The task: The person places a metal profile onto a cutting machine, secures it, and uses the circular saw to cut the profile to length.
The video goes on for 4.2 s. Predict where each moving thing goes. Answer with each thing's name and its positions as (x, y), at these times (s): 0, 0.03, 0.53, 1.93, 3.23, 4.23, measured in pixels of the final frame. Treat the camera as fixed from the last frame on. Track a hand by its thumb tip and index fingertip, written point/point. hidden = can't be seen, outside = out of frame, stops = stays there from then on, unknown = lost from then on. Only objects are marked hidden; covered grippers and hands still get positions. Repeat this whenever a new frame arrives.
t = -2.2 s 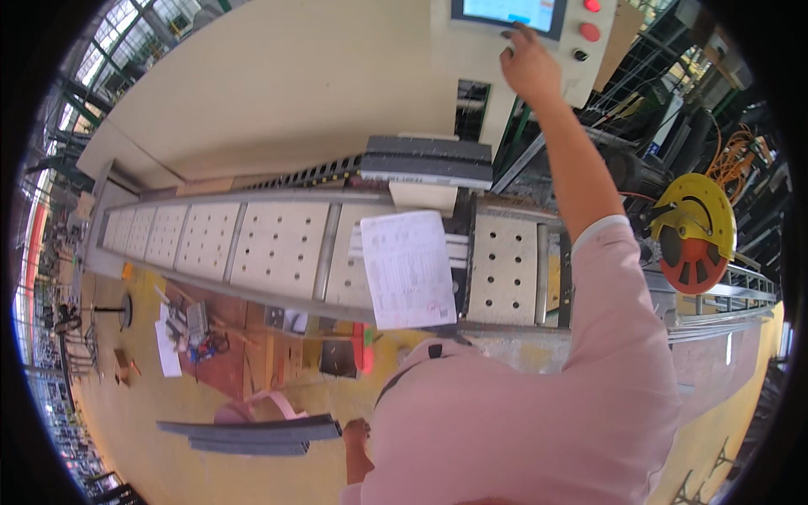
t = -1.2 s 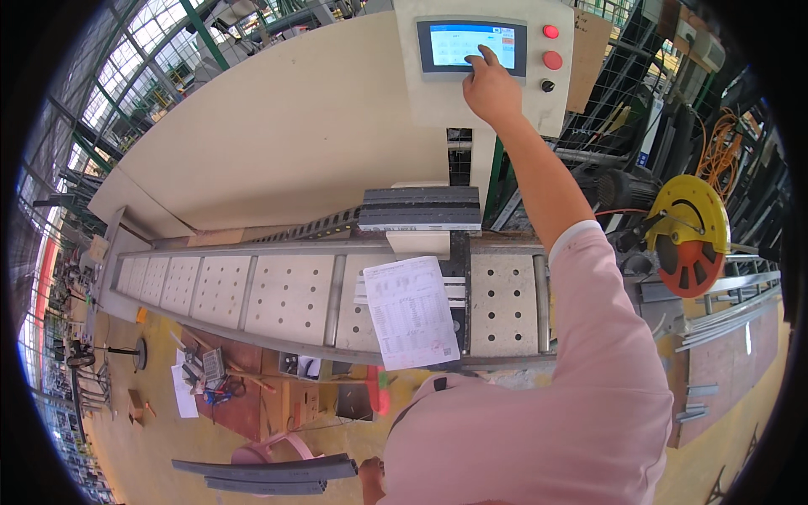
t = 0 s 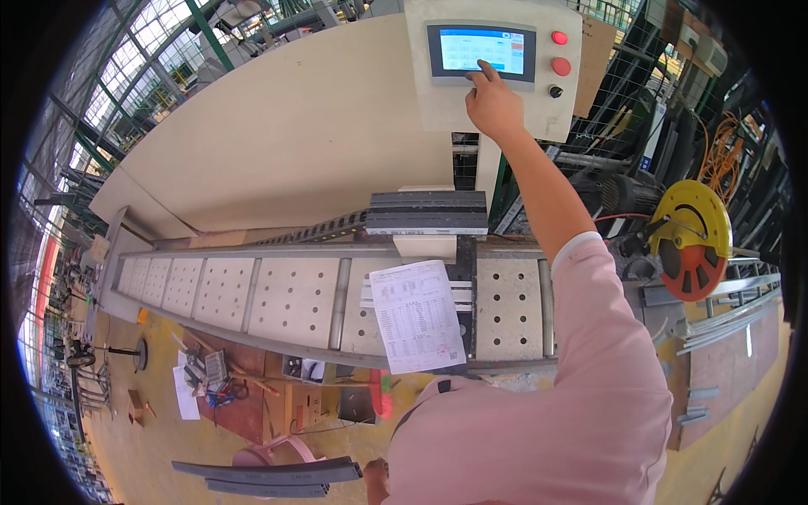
left hand: (381, 459)/(381, 460) (381, 459)/(381, 461) (378, 451)/(379, 452) (378, 454)/(380, 458) (368, 441)/(368, 442) (357, 431)/(359, 437)
right hand: (476, 91)/(471, 77) (479, 91)/(474, 77) (482, 87)/(478, 73) (477, 94)/(473, 81) (495, 330)/(506, 331) (492, 343)/(495, 339)

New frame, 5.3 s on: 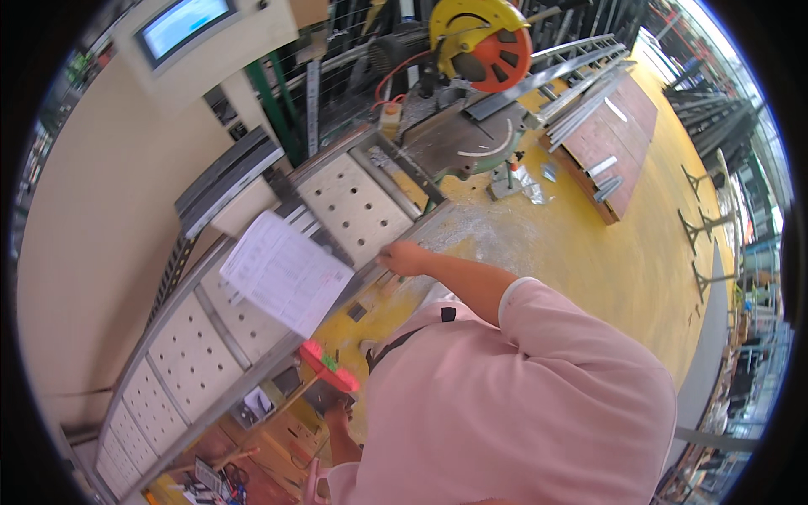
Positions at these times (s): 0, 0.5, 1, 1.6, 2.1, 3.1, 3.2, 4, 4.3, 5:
short dark grey metal profile: (602, 165) (602, 165) (602, 165) (602, 165) (602, 165) (585, 154) (576, 154) (443, 169) (417, 160) (505, 151)
long dark grey metal profile: (524, 86) (524, 86) (544, 90) (559, 96) stops
left hand: (342, 401)/(346, 401) (425, 342)/(423, 349) (463, 297)/(462, 304) (539, 270)/(534, 277) (583, 215)/(584, 221) (601, 175)/(591, 150) (595, 177)/(584, 151) (430, 200)/(409, 176) (385, 207)/(366, 182) (461, 209)/(437, 187)
right hand: (380, 260)/(388, 264) (481, 130)/(478, 137) (504, 115)/(502, 121) (554, 182)/(550, 190) (583, 186)/(579, 191) (585, 208)/(575, 203) (587, 212)/(574, 209) (486, 141)/(480, 151) (457, 144)/(454, 155) (494, 210)/(480, 214)

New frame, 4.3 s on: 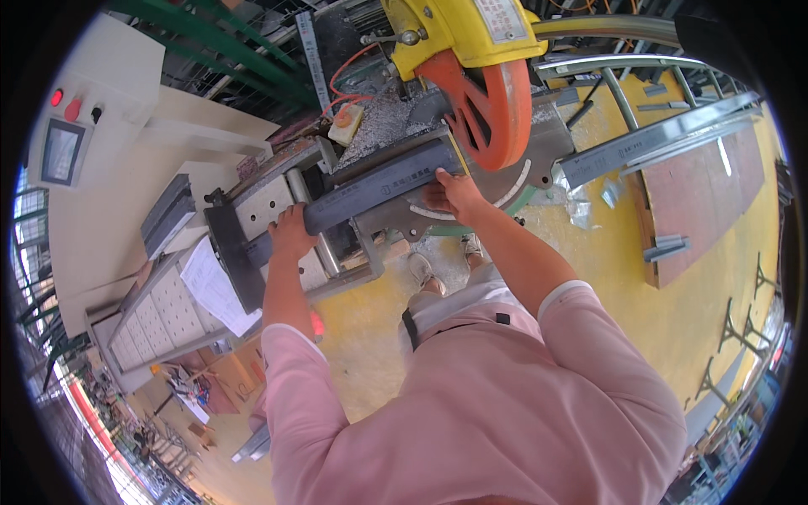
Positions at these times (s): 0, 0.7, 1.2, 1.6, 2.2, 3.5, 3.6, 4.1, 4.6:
short dark grey metal profile: (360, 196) (459, 242) (662, 247) (677, 267) (660, 262) (703, 300) (703, 300) hidden hidden
long dark grey metal profile: (656, 136) (656, 136) (656, 136) (656, 136) (656, 136) (587, 217) (553, 202) (472, 136) (471, 142)
left hand: (314, 241)/(302, 205) (376, 287)/(366, 244) (610, 270)/(605, 248) (576, 285)/(566, 278) (640, 186)/(638, 171) (444, 276)/(442, 246) (420, 258)/(409, 232) (392, 222)/(386, 224) (363, 190)/(376, 198)
right hand: (437, 171)/(431, 184) (430, 292)/(428, 275) (607, 280)/(602, 276) (655, 275)/(652, 279) (636, 267)/(637, 272) (629, 186)/(620, 188) (616, 166)/(610, 168) (567, 116)/(561, 116) (565, 117)/(561, 117)

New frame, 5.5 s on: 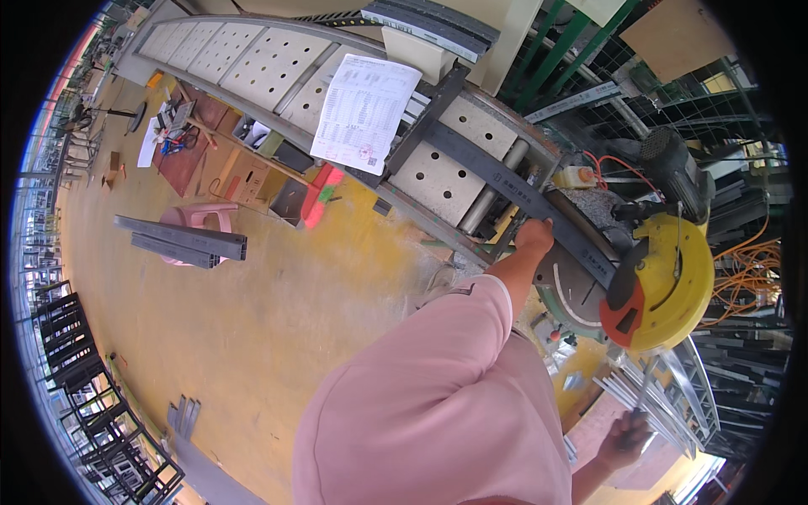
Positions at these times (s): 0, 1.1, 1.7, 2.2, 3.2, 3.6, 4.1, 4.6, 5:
long dark grey metal profile: (587, 256) (592, 258) (651, 339) (651, 339) (643, 324) (642, 324) (608, 279) (599, 269) (603, 272)
cut grey metal profile piece: hidden hidden (473, 149) (432, 144) (430, 158) stops
yellow circular saw head with orange guard: (659, 283) (666, 290) (691, 276) (693, 266) (693, 259) stops
left hand: (550, 222)/(542, 234) (545, 215)/(538, 224) (514, 213)/(511, 209) (462, 192)/(462, 187) (448, 222)/(436, 219) (540, 277)/(537, 279) (555, 236)/(553, 244) (543, 221)/(541, 232) (545, 223)/(540, 233)
right hand: (653, 434)/(635, 438) (632, 426)/(626, 426) (757, 383)/(748, 372) unknown

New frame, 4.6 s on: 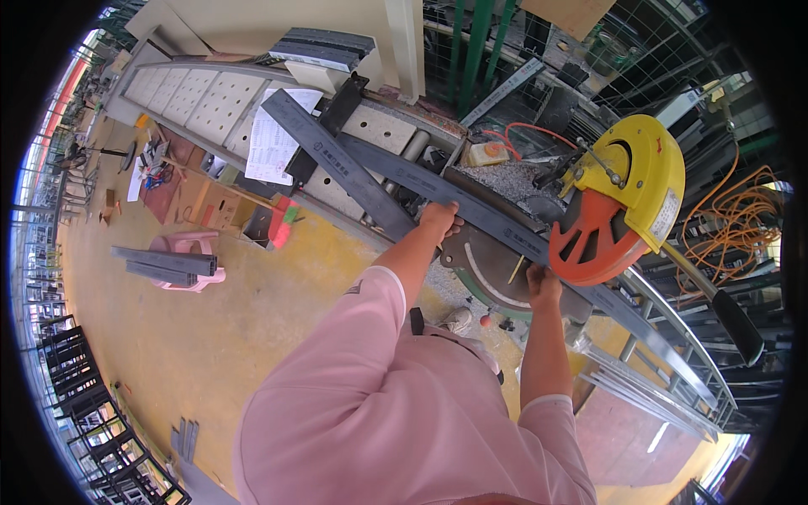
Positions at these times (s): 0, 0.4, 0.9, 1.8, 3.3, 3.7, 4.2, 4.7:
long dark grey metal profile: (530, 244) (531, 245) (527, 245) (573, 269) (572, 325) stops
cut grey metal profile piece: (335, 160) (335, 160) (335, 160) (335, 160) (359, 152) (318, 176) (281, 186) (275, 186)
cut grey metal profile piece: hidden hidden hidden hidden (391, 143) (310, 162) (273, 190) (266, 190)
yellow circular saw head with orange guard: (620, 199) (620, 199) (604, 245) (617, 246) (614, 203) stops
left hand: (457, 205)/(458, 216) (462, 207)/(458, 217) (458, 202)/(457, 213) (436, 182)/(438, 190) (354, 172)/(359, 169) (295, 174)/(320, 173) (273, 190)/(293, 178) (278, 187)/(302, 181)
right hand: (549, 264)/(544, 262) (640, 291)/(635, 278) (598, 418)/(570, 409) (528, 424)/(536, 421) (428, 267)/(448, 235) (357, 273)/(385, 237) (323, 286)/(337, 244) (330, 287)/(332, 244)

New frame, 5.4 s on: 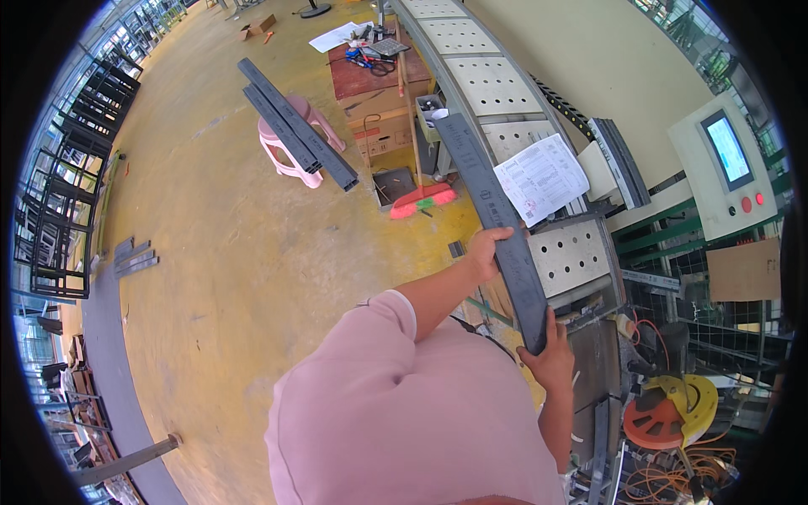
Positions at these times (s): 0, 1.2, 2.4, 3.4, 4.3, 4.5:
cut grey metal profile piece: (499, 221) (519, 184) (488, 97) stops
cut grey metal profile piece: (504, 222) (503, 190) (484, 100) (490, 97) stops
left hand: (511, 229)/(522, 227) (509, 238)/(504, 225) (470, 106)/(463, 96) (481, 160)/(475, 143) stops
right hand: (522, 353)/(553, 310) (503, 300)/(537, 269) (468, 333)/(469, 328) (648, 211)/(653, 212) (555, 238)/(582, 226) (554, 238)/(579, 227)

